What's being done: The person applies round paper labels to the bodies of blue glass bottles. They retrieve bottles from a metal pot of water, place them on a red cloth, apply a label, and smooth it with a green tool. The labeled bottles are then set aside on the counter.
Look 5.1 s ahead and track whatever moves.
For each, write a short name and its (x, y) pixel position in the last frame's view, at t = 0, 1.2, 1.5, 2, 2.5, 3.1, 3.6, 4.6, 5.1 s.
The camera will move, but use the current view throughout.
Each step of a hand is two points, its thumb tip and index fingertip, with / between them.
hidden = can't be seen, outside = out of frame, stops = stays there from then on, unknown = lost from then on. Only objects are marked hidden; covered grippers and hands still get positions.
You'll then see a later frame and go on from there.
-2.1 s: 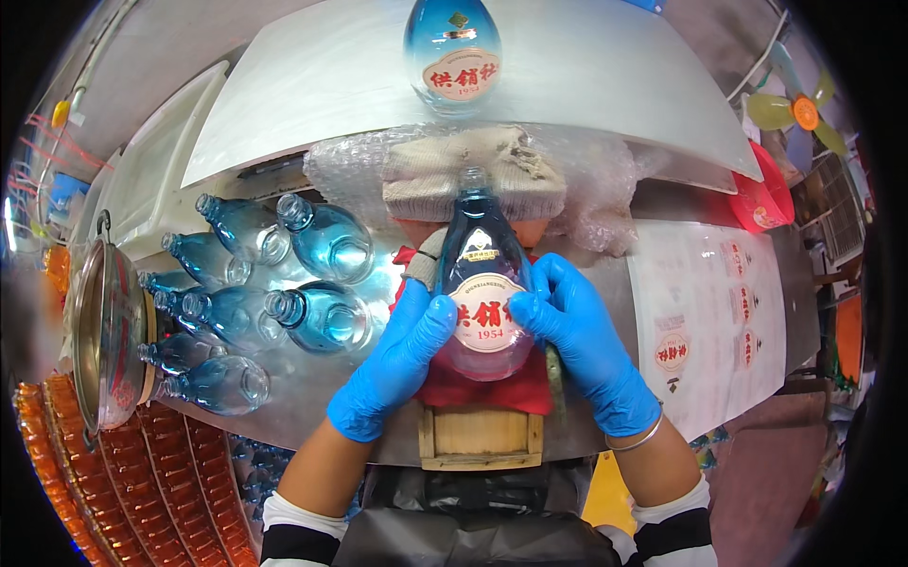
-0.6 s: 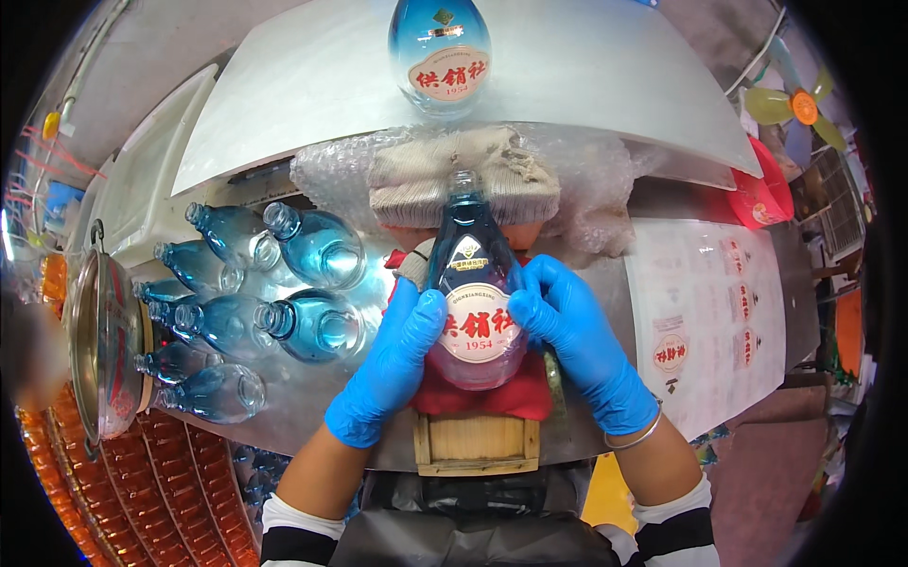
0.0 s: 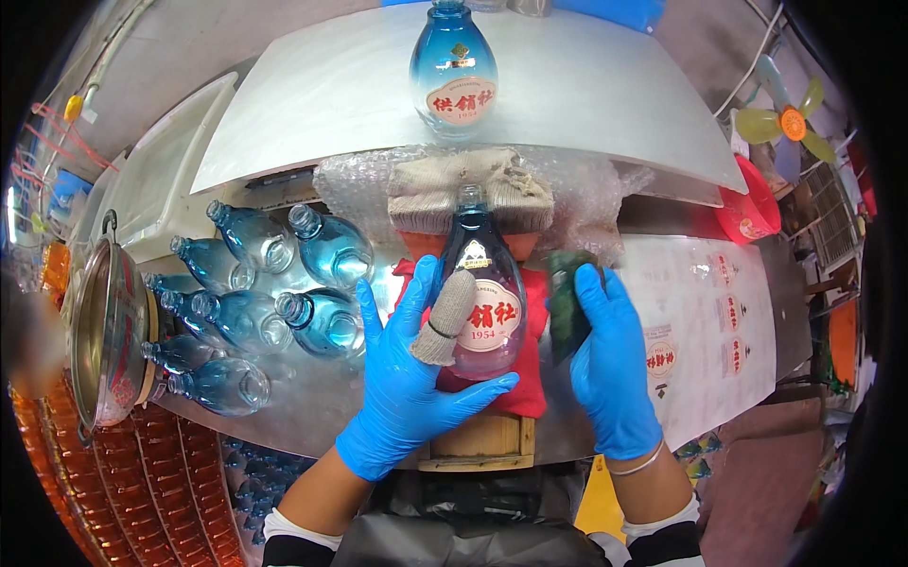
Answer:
blue glass bottle: (480, 291) (473, 284) (475, 286) (480, 292) (486, 292) (483, 293) (476, 294) (586, 458) (675, 502)
green scraper: (570, 301) (567, 311) (566, 314) (565, 320) (509, 336) (571, 304) (556, 342) (705, 433) (671, 547)
left hand: (503, 383)/(461, 278) (511, 374)/(487, 289) (505, 382)/(464, 272) (503, 386)/(436, 260) (505, 366)/(431, 269) (485, 370)/(441, 276) (485, 371)/(424, 274) (460, 347)/(524, 334) (591, 481)/(617, 371)
right hand: (595, 263)/(570, 272) (575, 284)/(587, 286) (565, 289)/(582, 292) (571, 283)/(584, 295) (514, 355)/(501, 333) (554, 325)/(568, 296) (566, 365)/(557, 370) (688, 348)/(645, 332) (683, 514)/(693, 506)

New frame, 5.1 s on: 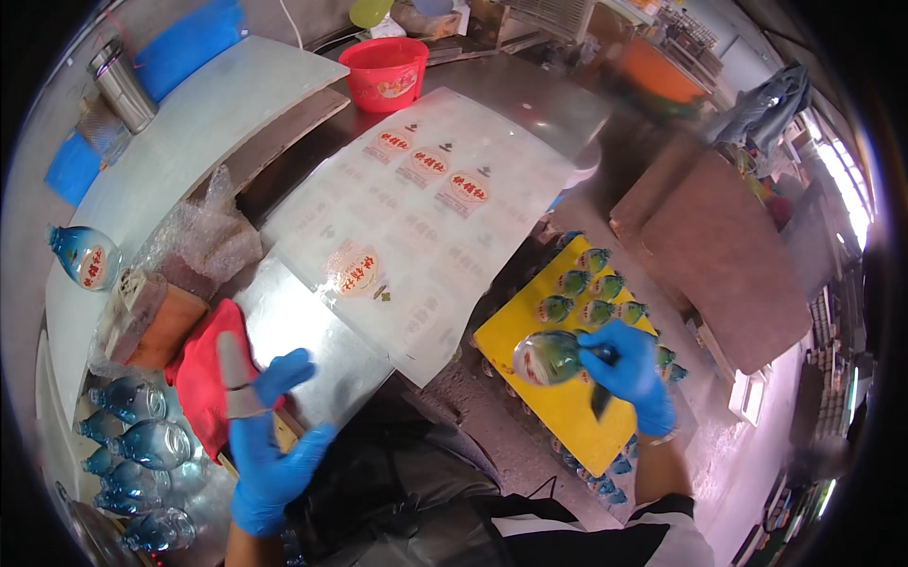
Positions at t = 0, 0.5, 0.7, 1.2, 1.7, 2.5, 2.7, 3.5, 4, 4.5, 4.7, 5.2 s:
blue glass bottle: (150, 445) (150, 445) (150, 445) (165, 371) (175, 374) (184, 365) (186, 368) (186, 365) (163, 362) stops
green scraper: (602, 394) (550, 333) (554, 338) hidden hidden hidden hidden hidden (241, 264) (184, 340) (225, 388) (240, 422)
round label with red characters: (356, 274) (356, 274) (356, 274) (356, 274) (403, 272) (483, 293) (449, 294) (310, 294) (190, 294) (164, 375) stops
left hand: (330, 432)/(236, 341) (223, 470)/(191, 462) (168, 447)/(130, 461) (148, 367)/(134, 352) (228, 413)/(151, 378) (232, 403)/(151, 368) (232, 408)/(156, 371) (231, 406)/(157, 363) (209, 405)/(139, 352) (178, 398)/(159, 357) (147, 372)/(162, 347) (138, 349)/(153, 331)
right hand: (578, 357)/(582, 340) (543, 307)/(546, 302) (550, 306)/(557, 295) (496, 204)/(489, 214) (482, 290)/(439, 272) (514, 295)/(514, 301) (505, 192)/(504, 184) (442, 27)/(448, 26) (217, 258)/(205, 248) (142, 342)/(145, 311) (185, 375)/(202, 338) (200, 393)/(217, 367)

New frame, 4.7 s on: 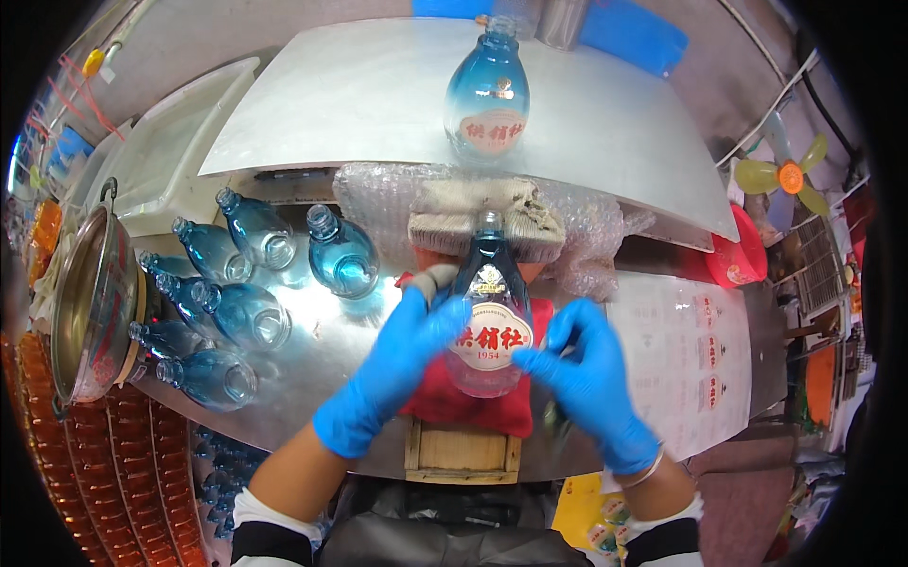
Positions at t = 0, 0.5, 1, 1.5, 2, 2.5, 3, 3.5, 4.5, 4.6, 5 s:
green scraper: (555, 415) (519, 438) (543, 417) (540, 426) (543, 425) (554, 382) (538, 391) (478, 425) (545, 395) (515, 399) (489, 404)
round label with red characters: (491, 337) (489, 334) (488, 318) (492, 304) (490, 303) (489, 301) (496, 301) (515, 308) (487, 330) (482, 332) (486, 346)
left hand: (469, 304)/(465, 271) (486, 275)/(497, 265) (449, 340)/(452, 272) (470, 364)/(446, 272) (463, 362)/(446, 275) (467, 361)/(440, 275) (471, 361)/(443, 279) (486, 384)/(444, 282) (466, 394)/(456, 279) (454, 337)/(461, 271) (497, 271)/(505, 281)
right hand: (512, 354)/(558, 344) (494, 374)/(529, 368) (528, 348)/(530, 354) (509, 364)/(530, 352) (516, 354)/(526, 357) (581, 366)/(566, 359) (548, 384)/(558, 379) (489, 453)/(472, 442) (555, 413)/(544, 420) (534, 418)/(514, 425) (522, 421)/(492, 420)

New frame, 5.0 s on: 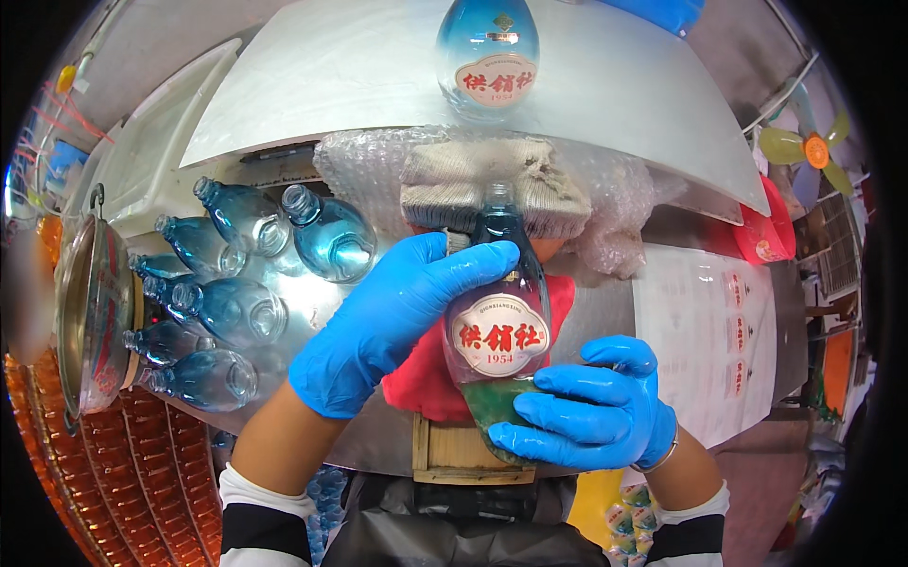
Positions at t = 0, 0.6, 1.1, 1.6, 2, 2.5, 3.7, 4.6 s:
green scraper: (502, 408) (538, 228) (560, 192) (578, 401) (585, 399) (581, 398) (571, 402) (575, 372)
left hand: (509, 253)/(519, 262) (452, 212)/(516, 235) (460, 330)/(461, 257) (480, 331)/(470, 249) (454, 305)/(462, 248) (458, 315)/(465, 253) (443, 300)/(467, 253) (501, 394)/(479, 293)
right hand: (539, 426)/(504, 431) (528, 249)/(533, 188) (586, 161)/(578, 143) (524, 333)/(563, 316) (536, 324)/(557, 318) (532, 313)/(553, 316) (528, 309)/(552, 323) (589, 340)/(594, 352)

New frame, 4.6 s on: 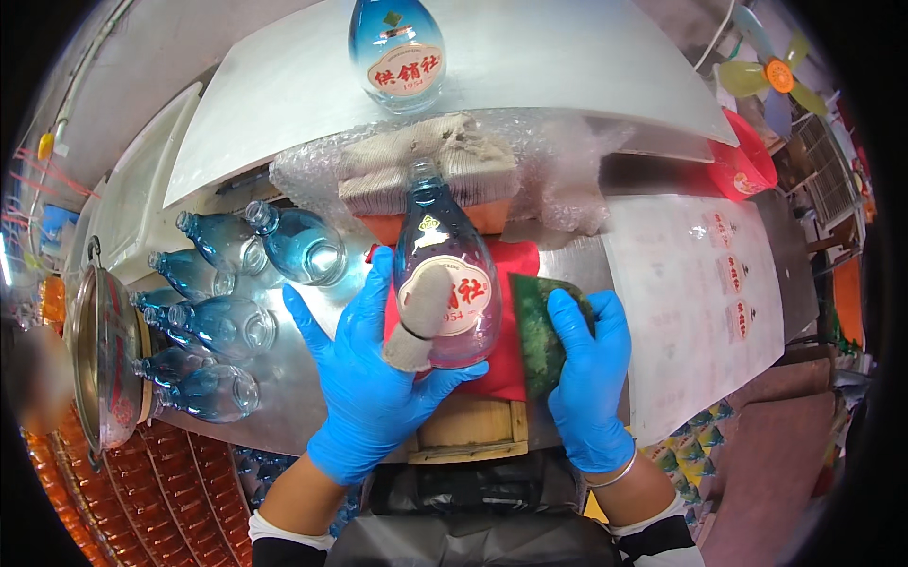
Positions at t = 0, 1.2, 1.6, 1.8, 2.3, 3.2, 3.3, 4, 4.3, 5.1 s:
blue glass bottle: (443, 276) (450, 275) (447, 270) (447, 272) (462, 266) (451, 271) (447, 270) (444, 276) (450, 280) (651, 504)
green scraper: (546, 333) (525, 270) (542, 262) (523, 285) (435, 388) (493, 390) (524, 332) (525, 332) (532, 220) (660, 550)
round label with red characters: (451, 295) (458, 296) (453, 290) (451, 291) (483, 284) (455, 285) (448, 285) (442, 303) (449, 305) (632, 513)
left hand: (473, 365)/(427, 267) (482, 368)/(410, 267) (483, 360)/(389, 270) (480, 365)/(386, 273) (497, 353)/(391, 263) (459, 355)/(405, 279) (459, 357)/(408, 275) (460, 367)/(391, 234) (454, 363)/(397, 230) (587, 447)/(637, 404)
right hand: (554, 298)/(564, 310) (516, 250)/(544, 243) (541, 238)/(562, 240) (527, 255)/(548, 255) (477, 379)/(432, 364) (527, 400)/(491, 414) (546, 369)/(520, 378) (531, 310)/(541, 296) (531, 195)/(531, 192) (668, 518)/(679, 508)

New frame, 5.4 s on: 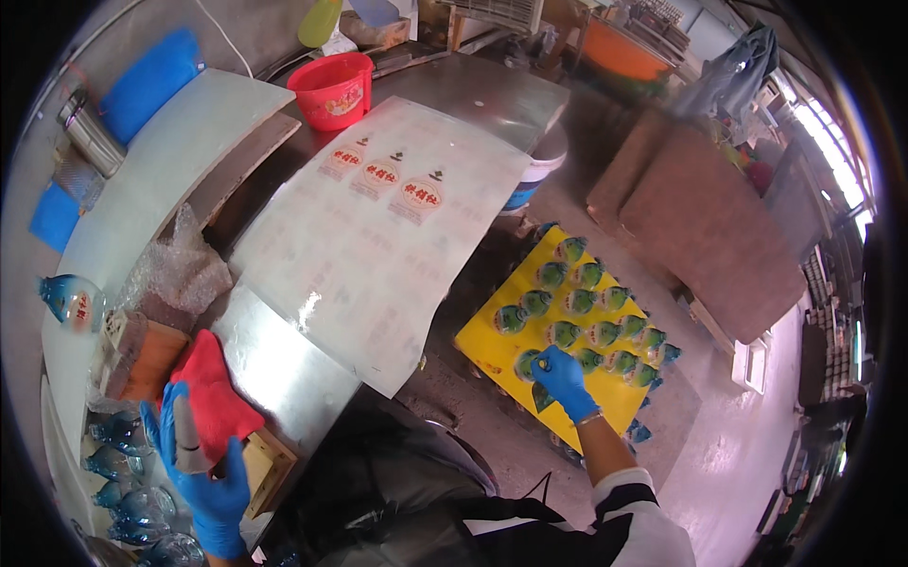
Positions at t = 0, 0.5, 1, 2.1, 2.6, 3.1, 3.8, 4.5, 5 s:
blue glass bottle: (119, 431) (119, 431) (121, 453) (168, 412) (170, 410) (180, 417) (164, 395) (148, 392) (159, 394)
green scraper: (542, 395) (547, 370) hidden (512, 259) (436, 151) (379, 81) (296, 165) (174, 396) (228, 450)
round label with red characters: (420, 194) (420, 194) (420, 194) (465, 226) (488, 229) (343, 76) (267, 122) (146, 415) (157, 404)
left hand: (227, 439)/(180, 394) (121, 444)/(92, 456) (127, 461)/(107, 440) (212, 441)/(142, 417) (212, 433)/(138, 407) (221, 439)/(152, 415) (209, 427)/(140, 405) (164, 447)/(142, 393) (130, 390)/(147, 368)
right hand: (534, 365)/(543, 357) (543, 344)/(548, 333) (515, 192)/(516, 202) (484, 214)/(495, 225) (497, 224)/(516, 227) (359, 62)/(367, 64) (284, 93)/(279, 84) (136, 396)/(139, 384) (183, 418)/(198, 396)

